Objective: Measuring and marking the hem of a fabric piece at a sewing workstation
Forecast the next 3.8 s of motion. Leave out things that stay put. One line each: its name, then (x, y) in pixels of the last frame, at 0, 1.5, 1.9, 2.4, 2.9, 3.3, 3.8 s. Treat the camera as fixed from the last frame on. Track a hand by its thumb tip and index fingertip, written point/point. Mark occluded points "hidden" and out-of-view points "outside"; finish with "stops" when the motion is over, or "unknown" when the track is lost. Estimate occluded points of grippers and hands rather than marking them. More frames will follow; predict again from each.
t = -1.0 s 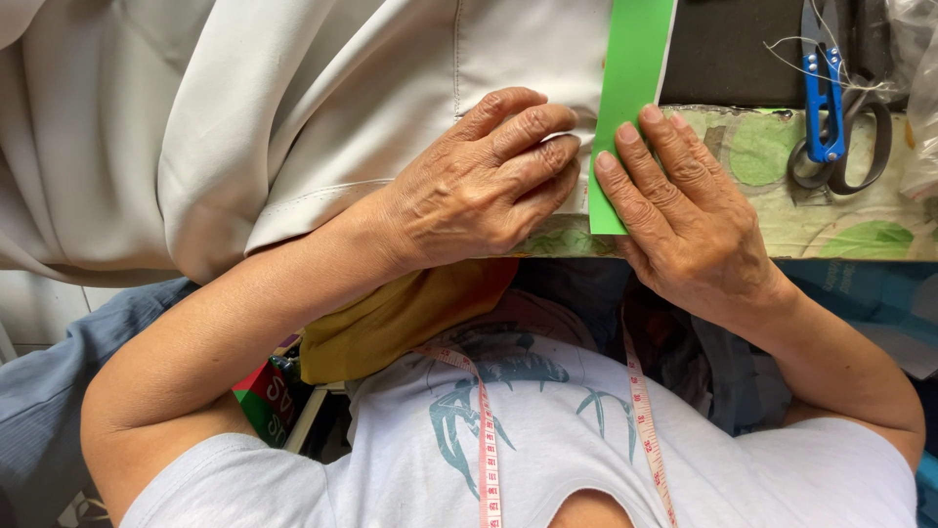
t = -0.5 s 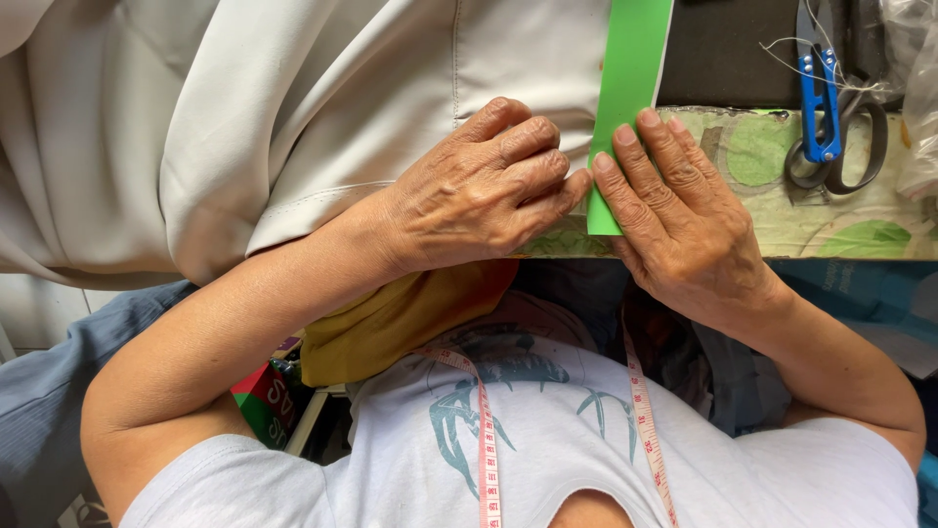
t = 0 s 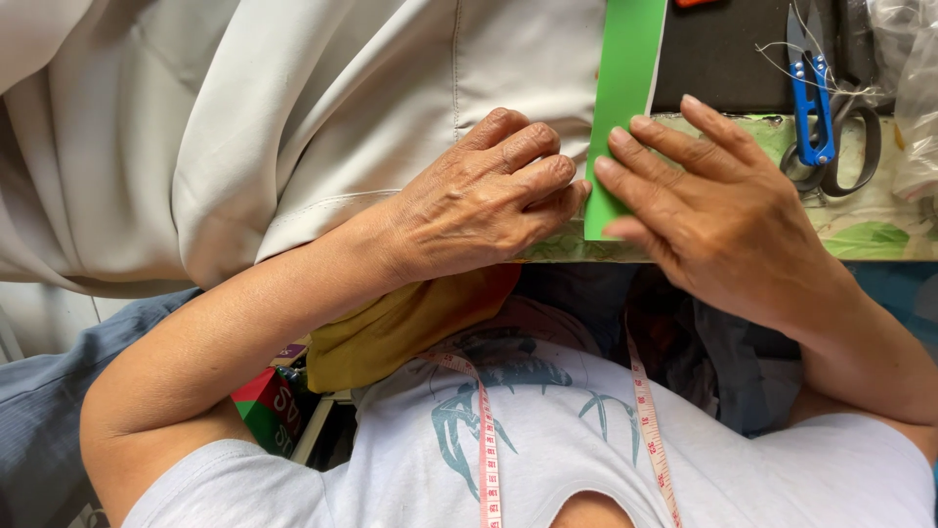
light grey fabric: (315, 135) (313, 77) (312, 64) (301, 49) (298, 19) outside outside
green card strip: (621, 107) (628, 83) (628, 69) (628, 37) (631, 9) outside outside
left hand: (575, 184)/(566, 195) (551, 161)/(579, 147) (552, 142)/(581, 128) (558, 110)/(582, 89) (566, 72)/(585, 58) (571, 47)/(595, 26) (572, 9)/outside
right hand: (599, 223)/(599, 164) (591, 215)/(600, 131) (590, 200)/(597, 117) (596, 166)/(602, 79) (603, 131)/(608, 45) (609, 103)/(614, 15) (617, 68)/outside

